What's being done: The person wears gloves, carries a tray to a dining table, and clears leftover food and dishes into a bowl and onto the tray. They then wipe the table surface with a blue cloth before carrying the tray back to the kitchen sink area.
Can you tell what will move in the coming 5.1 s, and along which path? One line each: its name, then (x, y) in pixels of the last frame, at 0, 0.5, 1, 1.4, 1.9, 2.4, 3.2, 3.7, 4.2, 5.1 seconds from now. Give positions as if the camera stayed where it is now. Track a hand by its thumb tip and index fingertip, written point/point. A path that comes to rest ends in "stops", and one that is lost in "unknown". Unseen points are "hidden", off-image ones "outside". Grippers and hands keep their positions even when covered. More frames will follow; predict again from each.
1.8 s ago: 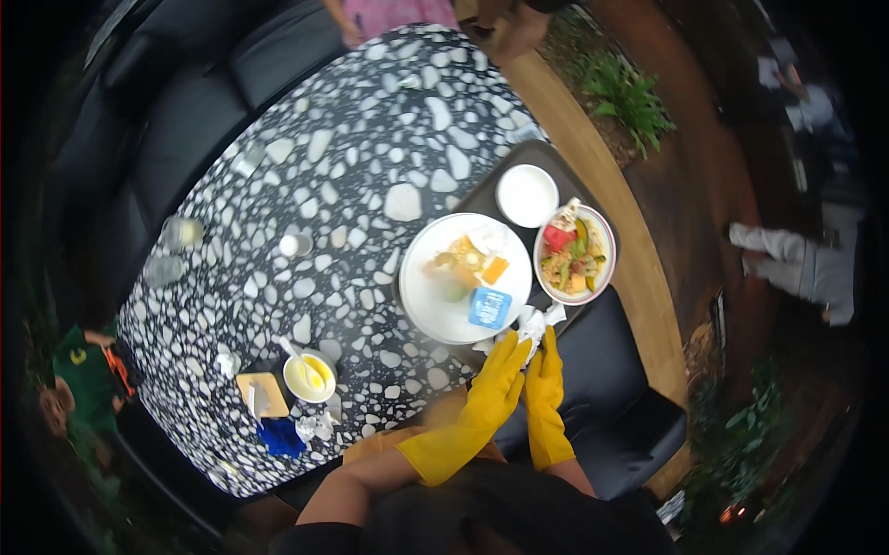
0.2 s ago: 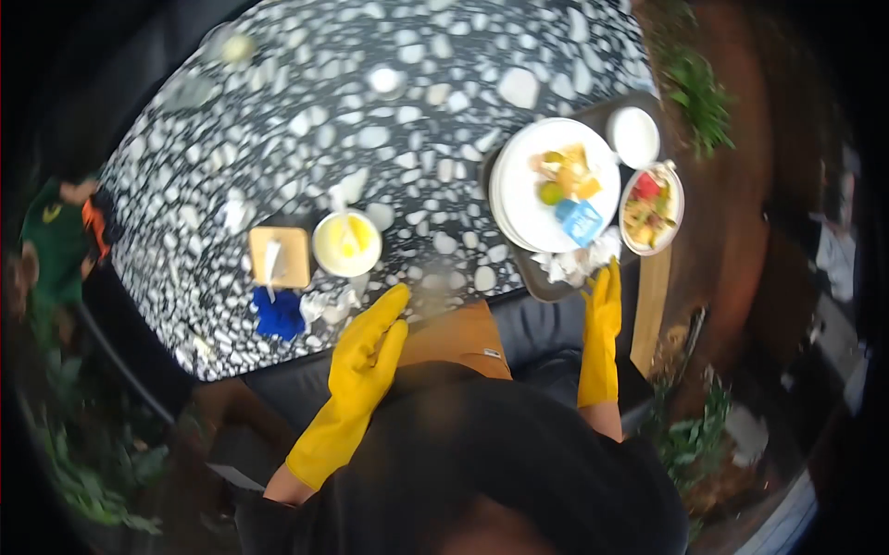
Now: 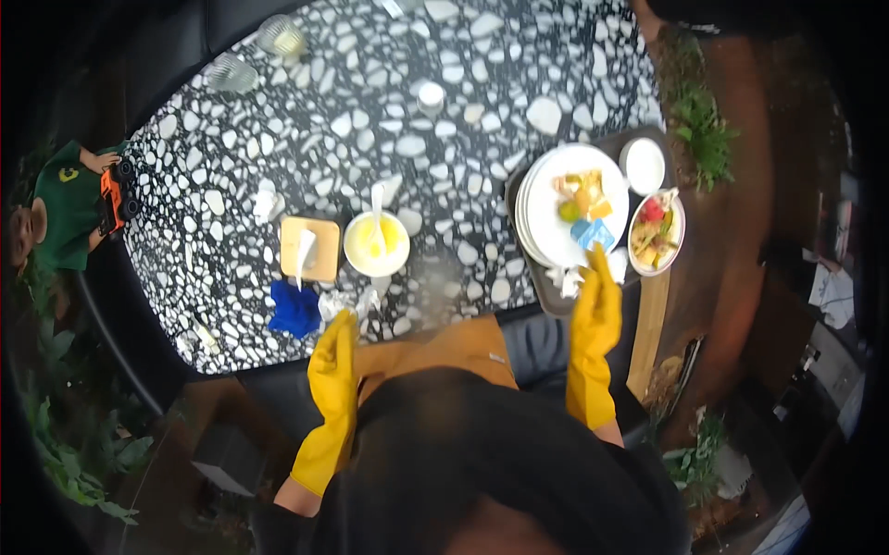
bowl of yellow soup with spoon: (376, 243) (376, 243) (376, 243) (376, 243) (376, 243) (376, 243) (376, 243) (376, 243) (376, 243) (638, 158)
ribbed glass with milk: (282, 37) (282, 37) (229, 41) (237, 63) (387, 116) (690, 189) (695, 175) (688, 180) stops
left hand: (348, 334)/(348, 319) (236, 263)/(194, 244) (247, 104)/(211, 85) (265, 70)/(260, 59) (371, 141)/(357, 97) (675, 199)/(678, 159) (668, 185)/(679, 155) (678, 196)/(683, 156) (374, 258)/(380, 264) (629, 136)/(628, 117)
right hand: (587, 279)/(599, 254) (269, 61)/(269, 2) (202, 69)/(201, 27) (228, 65)/(230, 33) (363, 135)/(414, 24) (693, 206)/(719, 159) (689, 178)/(710, 156) (688, 194)/(702, 161) (724, 183)/(743, 160) (712, 303)/(726, 286)

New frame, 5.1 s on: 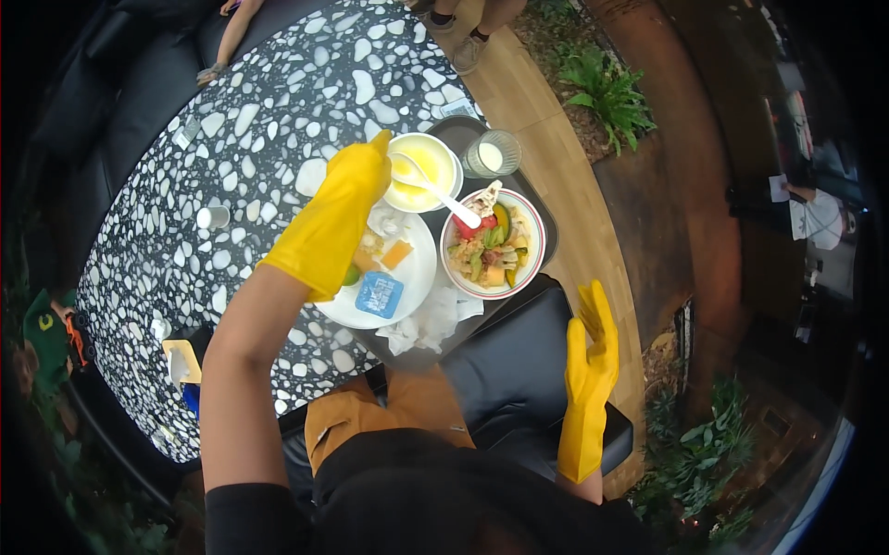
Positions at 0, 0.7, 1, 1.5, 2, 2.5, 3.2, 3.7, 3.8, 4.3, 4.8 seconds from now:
blue cloth: (192, 398) (192, 398) (192, 398) (201, 415) (202, 406) stops
small crumpled white tissue: (160, 329) (160, 329) (160, 329) (161, 337) (156, 370) (181, 400) (165, 417) (434, 336) hidden hidden hidden
white paper wrapper: (169, 437) (169, 437) (169, 437) (169, 437) (169, 437) (167, 434) (149, 439) (407, 366) hidden hidden hidden
left hand: (385, 156)/(386, 131) (269, 378)/(255, 352) (201, 443)/(171, 439) (218, 425)/(188, 406) (218, 481)/(206, 482) (172, 446)/(158, 433) (159, 447)/(157, 437) (342, 432)/(328, 382) (355, 428)/(345, 384) (209, 409)/(211, 402) (185, 354)/(171, 336)
right hand: (574, 323)/(595, 289) (386, 372)/(382, 329) (232, 425)/(206, 429) (136, 391)/(126, 384) (141, 418)/(138, 414) (160, 436)/(159, 426) (147, 456)/(135, 454) (389, 360)/(410, 349) (430, 331)/(458, 319) (437, 345)/(446, 325) (234, 444)/(225, 436)

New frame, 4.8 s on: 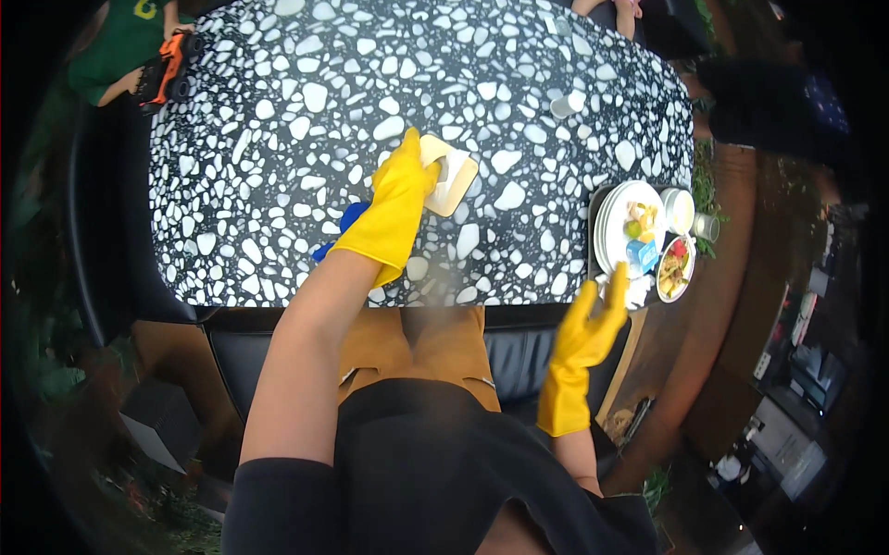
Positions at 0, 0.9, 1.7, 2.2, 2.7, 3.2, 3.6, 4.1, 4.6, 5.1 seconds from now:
blue cloth: (347, 226) (503, 169) (620, 81) (637, 61) (457, 55) (351, 72) (572, 34) (644, 91) (620, 115) (584, 119)
tissue box with wooden lid: (443, 175) (234, 169) stops
small clear plastic packet: (558, 25) (558, 25) (558, 25) (557, 26) (448, 115) (365, 175) (370, 206) (523, 79) (559, 95) (500, 124)
left hand: (435, 165)/(408, 134) (207, 171)/(190, 173) (569, 35)/(558, 16) (559, 31)/(547, 15) (461, 121)/(452, 120) (378, 174)/(373, 177) (380, 196)/(378, 202) (528, 86)/(520, 82) (564, 116)/(552, 66) (509, 137)/(490, 93)
right hand: (588, 287)/(620, 272) (502, 174)/(518, 154) (625, 90)/(631, 81) (631, 65)/(646, 66) (476, 64)/(466, 41) (357, 82)/(354, 62) (570, 44)/(578, 26) (646, 95)/(655, 85) (626, 120)/(638, 114) (583, 130)/(601, 111)

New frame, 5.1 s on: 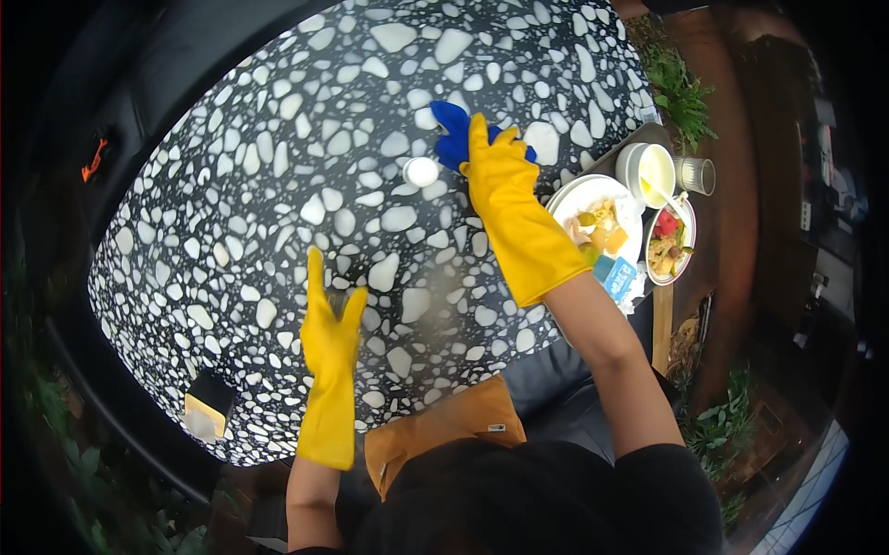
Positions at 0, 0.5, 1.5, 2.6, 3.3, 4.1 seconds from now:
blue cloth: (465, 139) (376, 182) (195, 331) (265, 353) (284, 331) (689, 329)
tissue box with wooden lid: (207, 412) (207, 412) (208, 420) (183, 403) stops
small white-lidded toothpick holder: (421, 172) (361, 223) (198, 358) (172, 368) stops
left hand: (361, 294)/(310, 254) (310, 421)/(277, 403) (248, 431)/(248, 421) (227, 449)/(226, 439) (317, 470)/(313, 456) (486, 341)/(477, 322)
right hand: (469, 164)/(481, 116) (393, 217)/(381, 166) (210, 355)/(193, 320) (284, 357)/(261, 343) (301, 336)/(296, 320) (702, 332)/(697, 324)

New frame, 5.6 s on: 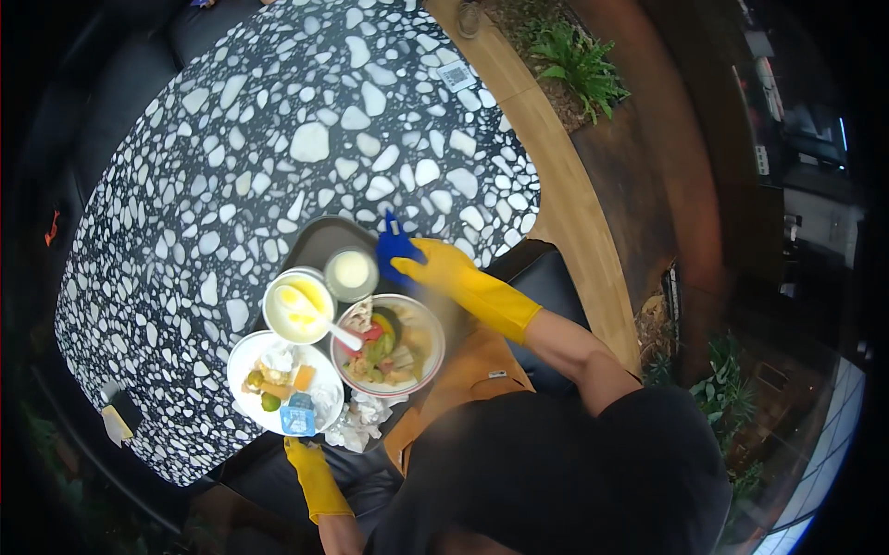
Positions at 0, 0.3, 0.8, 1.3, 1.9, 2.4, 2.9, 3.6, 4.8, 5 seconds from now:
dark brown serving tray: (350, 326) (305, 358) (306, 359) (305, 358) (305, 357) (312, 353) (310, 357) (305, 377) (631, 187) (674, 163)
stack of white plates with scraps: (285, 383) (252, 415) (249, 414) (249, 416) (252, 417) (255, 415) (254, 416) (245, 427) (610, 145) (673, 108)
red-rimmed bowl of leftovers: (388, 344) (333, 377) (332, 379) (329, 379) (332, 380) (338, 378) (340, 379) (335, 398) (654, 213) (680, 191)
bowl of yellow soup with spoon: (299, 307) (246, 351) (244, 350) (239, 351) (245, 353) (251, 351) (250, 350) (253, 363) (589, 95) (651, 97)
ribbed glass with milk: (351, 273) (273, 326) (268, 327) (262, 330) (269, 330) (279, 327) (279, 328) (290, 337) (625, 105) (674, 121)
blue cloth: (397, 254) (321, 295) (510, 163) (222, 193) (303, 272) (318, 286) (369, 311) (330, 306) (656, 143) (706, 162)
pile of crumpled white napkins: (361, 419) (327, 442) (322, 445) (322, 447) (325, 445) (326, 445) (327, 446) (314, 460) (663, 275) (697, 205)
left hand: (304, 427)/(298, 421) (278, 435)/(278, 427) (269, 435)/(274, 424) (262, 442)/(269, 429) (257, 441)/(262, 426) (271, 432)/(269, 420) (284, 433)/(275, 425) (265, 432)/(266, 420) (441, 127)/(437, 126) (596, 64)/(582, 71)
right hand: (399, 262)/(412, 243) (318, 308)/(326, 287) (485, 179)/(511, 161) (248, 207)/(228, 191) (300, 298)/(319, 263) (311, 306)/(329, 273) (396, 323)/(370, 303) (324, 327)/(338, 310) (659, 156)/(647, 153) (707, 165)/(698, 167)

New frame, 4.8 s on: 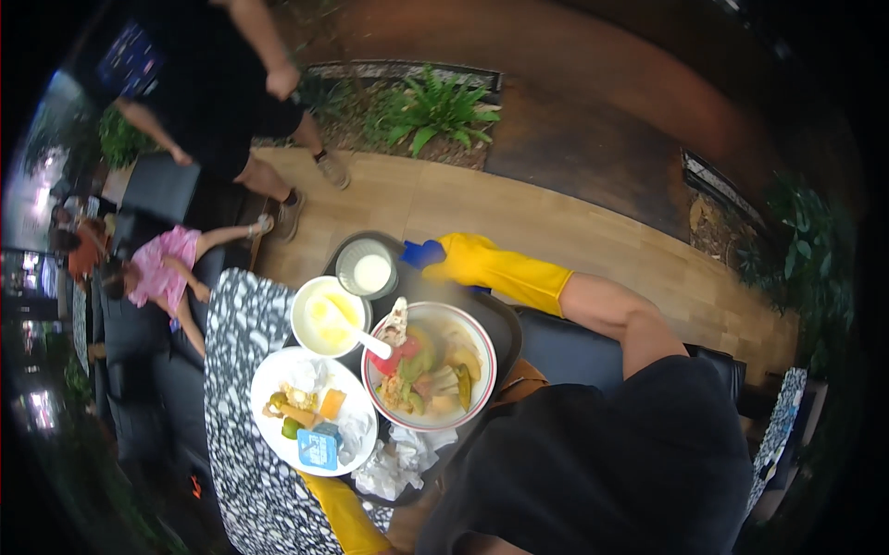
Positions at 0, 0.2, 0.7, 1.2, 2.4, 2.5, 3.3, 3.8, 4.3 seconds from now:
dark brown serving tray: (396, 364) (456, 249) (590, 201) (538, 530) (577, 499) (563, 532) (589, 538) outside outside
stack of white plates with scraps: (314, 411) (358, 266) (495, 152) (414, 553) (468, 504) (452, 542) (479, 551) outside outside
red-rimmed bowl of leftovers: (429, 365) (496, 256) (620, 228) (578, 526) (625, 500) (616, 526) (651, 524) (640, 536) outside
bowl of yellow soup with spoon: (329, 316) (412, 177) (582, 117) (542, 472) (651, 406) (637, 455) (698, 452) (665, 478) outside
ribbed glass with milk: (367, 268) (467, 146) (640, 130) (644, 430) (726, 390) (720, 430) (772, 424) (769, 431) outside
blue cloth: (424, 254) (524, 155) (668, 163) (683, 452) (721, 413) (711, 441) (755, 435) (755, 437) (695, 543)
pile of crumpled white napkins: (400, 461) (436, 348) (534, 279) outside outside outside outside outside outside
left hand: (288, 424)/(296, 408) (309, 294)/(323, 284) (407, 153)/(424, 159) (332, 535)/(355, 504) (327, 505)/(373, 463) (316, 550)/(357, 511) (335, 549)/(382, 513) (298, 551)/(345, 514) outside/(247, 544)
right hand: (424, 277)/(432, 264) (519, 168)/(525, 167) (663, 167)/(659, 171) (660, 483)/(668, 454) (707, 437)/(709, 412) (693, 464)/(698, 440) (733, 461)/(737, 441) (736, 468)/(739, 435) outside/(676, 536)

